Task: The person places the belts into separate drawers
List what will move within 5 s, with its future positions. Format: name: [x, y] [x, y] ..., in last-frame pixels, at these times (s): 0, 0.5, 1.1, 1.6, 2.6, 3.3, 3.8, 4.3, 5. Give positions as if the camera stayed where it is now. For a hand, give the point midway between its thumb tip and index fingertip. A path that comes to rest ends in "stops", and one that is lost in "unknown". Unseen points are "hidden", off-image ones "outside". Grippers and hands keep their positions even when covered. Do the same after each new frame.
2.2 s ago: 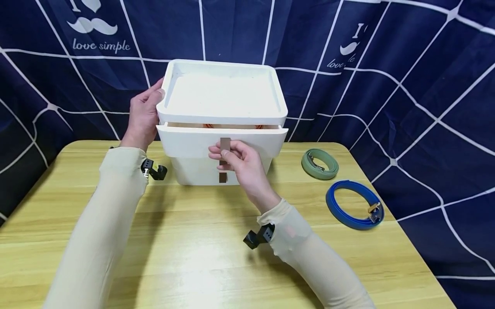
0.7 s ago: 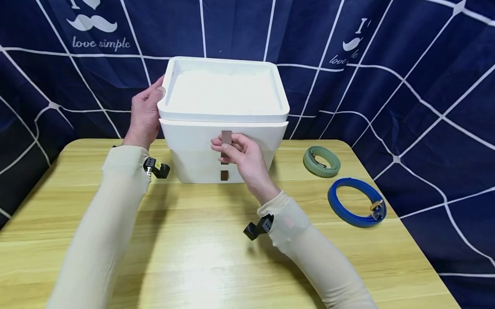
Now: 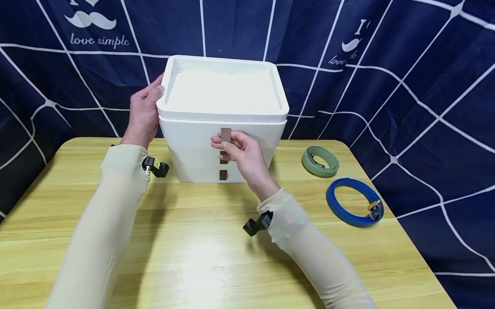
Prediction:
white plastic drawer with brown pull tab: [217, 158] [217, 158] [217, 158] [217, 158] [220, 156] [220, 159] [220, 162] [219, 164] [221, 169]
right hand: [226, 139] [227, 137] [236, 157] [232, 165] [229, 163] [229, 169] [229, 172] [227, 175] [230, 179]

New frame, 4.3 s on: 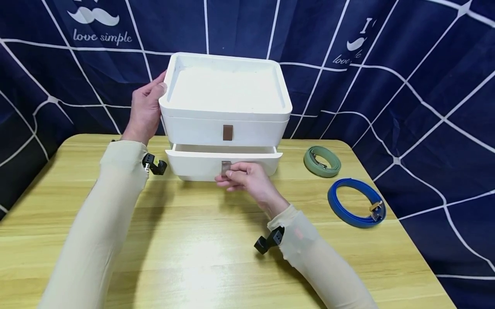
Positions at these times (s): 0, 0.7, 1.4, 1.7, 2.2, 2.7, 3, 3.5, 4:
white plastic drawer with brown pull tab: [224, 164] [225, 168] [224, 169] [224, 169] [225, 171] [224, 173] stops
right hand: [230, 174] [232, 178] [232, 178] [232, 179] [233, 183] [231, 186] [231, 188] [232, 193] [232, 196]

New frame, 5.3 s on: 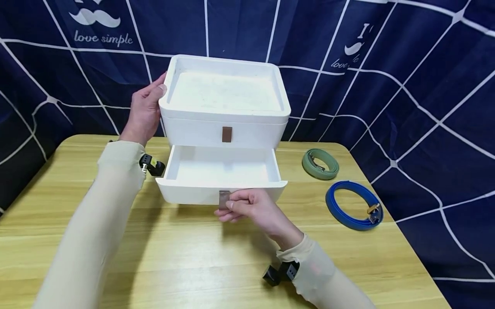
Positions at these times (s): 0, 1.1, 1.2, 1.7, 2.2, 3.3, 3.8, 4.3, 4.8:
coiled blue belt: [354, 205] [354, 205] [354, 205] [354, 205] [354, 205] [350, 198] [351, 190] [344, 181] [336, 170]
right hand: [230, 208] [258, 208] [267, 208] [312, 201] [353, 204] [350, 209] [351, 200] [353, 189] [350, 178]

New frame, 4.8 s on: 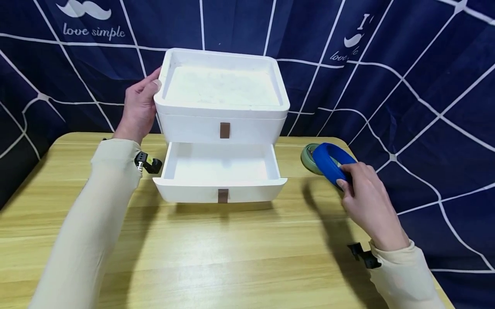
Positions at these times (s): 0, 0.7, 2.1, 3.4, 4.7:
coiled blue belt: [337, 167] [325, 161] [251, 164] [236, 165] [231, 164]
right hand: [350, 174] [339, 174] [269, 181] [251, 170] [241, 172]

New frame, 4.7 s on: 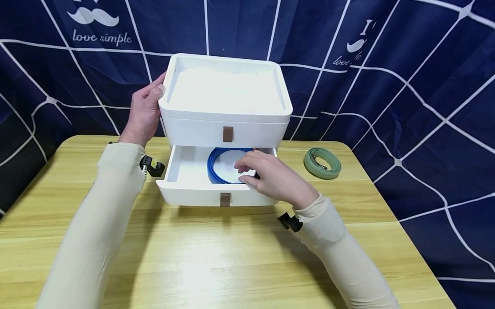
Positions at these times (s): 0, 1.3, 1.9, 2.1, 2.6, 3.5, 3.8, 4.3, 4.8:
right hand: [245, 175] [233, 213] [238, 208] [235, 209] [228, 207] [231, 202] [232, 198] [231, 195] [231, 190]

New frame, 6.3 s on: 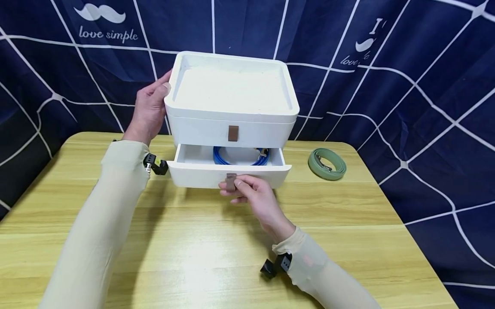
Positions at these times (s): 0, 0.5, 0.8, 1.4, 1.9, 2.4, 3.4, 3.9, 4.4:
white plastic drawer with brown pull tab: [229, 173] [229, 171] [229, 169] [229, 167] [229, 166] [229, 164] [230, 162] stops
right hand: [236, 182] [236, 179] [236, 177] [235, 174] [234, 172] [235, 171] [236, 167] stops

